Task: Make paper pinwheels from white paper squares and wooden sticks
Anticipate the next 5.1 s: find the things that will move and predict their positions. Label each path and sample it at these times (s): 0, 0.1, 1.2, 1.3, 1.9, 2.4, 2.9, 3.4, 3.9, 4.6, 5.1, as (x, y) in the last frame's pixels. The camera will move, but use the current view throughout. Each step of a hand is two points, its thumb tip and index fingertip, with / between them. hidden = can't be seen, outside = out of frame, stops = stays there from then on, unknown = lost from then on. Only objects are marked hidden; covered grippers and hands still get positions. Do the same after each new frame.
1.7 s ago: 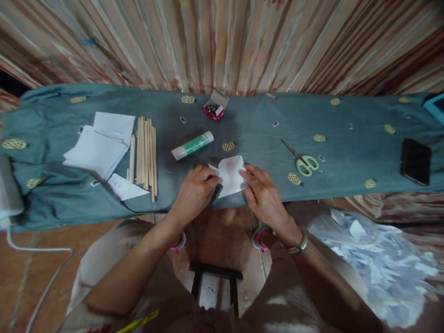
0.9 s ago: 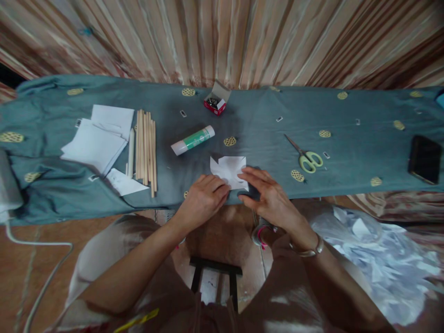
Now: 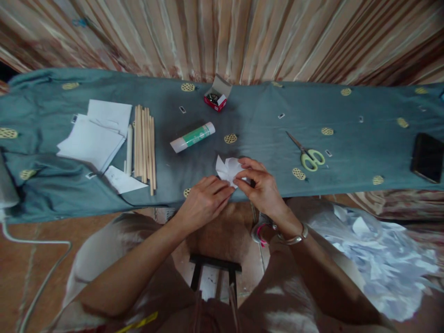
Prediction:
left hand: (230, 196)/(233, 191) (231, 196)/(233, 191) (230, 196)/(232, 193) (230, 196)/(232, 193) (230, 194)/(231, 191) (227, 188)/(230, 182) (230, 192)/(231, 192) (228, 193)/(229, 192) (233, 196)/(236, 191) stops
right hand: (236, 180)/(234, 183) (236, 179)/(234, 183) (235, 182)/(228, 179) (235, 184)/(227, 180) (239, 190)/(227, 179) (253, 182)/(241, 172) (253, 190)/(242, 179) (248, 188)/(243, 189) (240, 181)/(236, 182) (242, 182)/(240, 186) (242, 181)/(240, 184)

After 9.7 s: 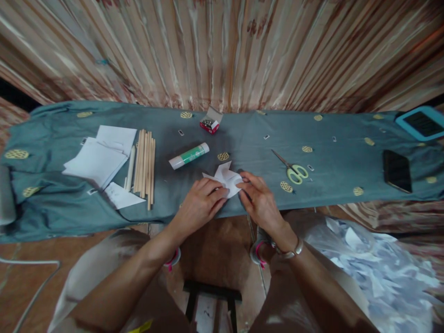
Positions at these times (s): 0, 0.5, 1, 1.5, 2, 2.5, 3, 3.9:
left hand: (225, 199)/(227, 192) (224, 204)/(225, 202) (223, 207)/(226, 201) stops
right hand: (242, 191)/(234, 186) (233, 198)/(230, 199) (228, 194)/(225, 194) (228, 196)/(231, 191) (230, 198)/(230, 198) stops

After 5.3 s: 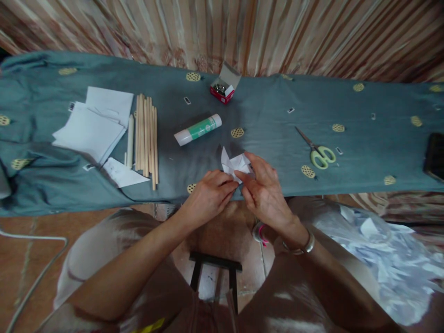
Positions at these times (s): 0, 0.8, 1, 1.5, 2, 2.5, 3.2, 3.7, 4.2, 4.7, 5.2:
white paper pinwheel: (235, 167) (231, 169) (230, 163) (253, 140) (280, 111) (256, 109) (250, 124) (248, 125) (250, 137) (253, 135) (254, 134)
left hand: (235, 191)/(239, 188) (218, 169)/(221, 164) (217, 166)/(212, 156) (248, 140)/(249, 142) (292, 120)/(275, 116) (266, 117)/(253, 112) (256, 123)/(245, 112) (250, 126)/(240, 112) (247, 140)/(245, 117) (253, 140)/(247, 119) (257, 141)/(248, 119)
right hand: (245, 185)/(234, 175) (239, 179)/(231, 177) (239, 174)/(229, 174) (260, 154)/(246, 146) (283, 143)/(276, 119) (272, 137)/(256, 118) (287, 115)/(286, 102) (266, 122)/(275, 101) (254, 138)/(265, 102) (256, 138)/(263, 113) (257, 137)/(264, 115)

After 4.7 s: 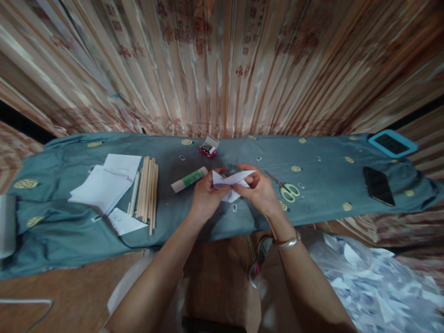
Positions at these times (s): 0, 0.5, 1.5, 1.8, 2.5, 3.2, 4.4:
white paper pinwheel: (231, 183) (231, 183) (220, 179) (197, 167) (167, 164) (165, 165) (163, 165)
left hand: (231, 187)/(226, 173) (233, 188)/(226, 173) (223, 181)/(215, 169) (200, 168)/(192, 160) (167, 163)/(162, 157) (166, 165)/(160, 158) (162, 165)/(159, 158)
right hand: (233, 186)/(237, 168) (233, 186)/(237, 169) (241, 175)/(241, 167) (228, 172)/(227, 172) (206, 149)/(206, 151) stops

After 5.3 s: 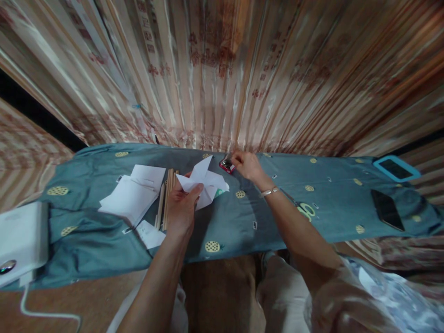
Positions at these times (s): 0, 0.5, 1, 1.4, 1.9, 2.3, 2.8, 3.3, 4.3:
white paper pinwheel: (202, 183) (224, 193) (240, 200) (242, 201) (243, 202) (263, 215) (269, 211) stops
small metal thumbtack: (231, 163) (242, 188) (255, 218) (253, 218) (258, 218) (267, 226) (270, 219) stops
left hand: (206, 184)/(196, 175) (227, 195)/(215, 182) (243, 202)/(231, 187) (245, 202)/(234, 188) (246, 205)/(236, 191) (265, 217)/(253, 200) (273, 216)/(259, 198) (276, 218)/(261, 199) (277, 219)/(262, 199)
right hand: (234, 161)/(232, 164) (256, 219)/(254, 221) (257, 219)/(255, 220) (255, 219)/(254, 216) (261, 217)/(260, 219) (270, 228)/(269, 228) (273, 223)/(271, 223) stops

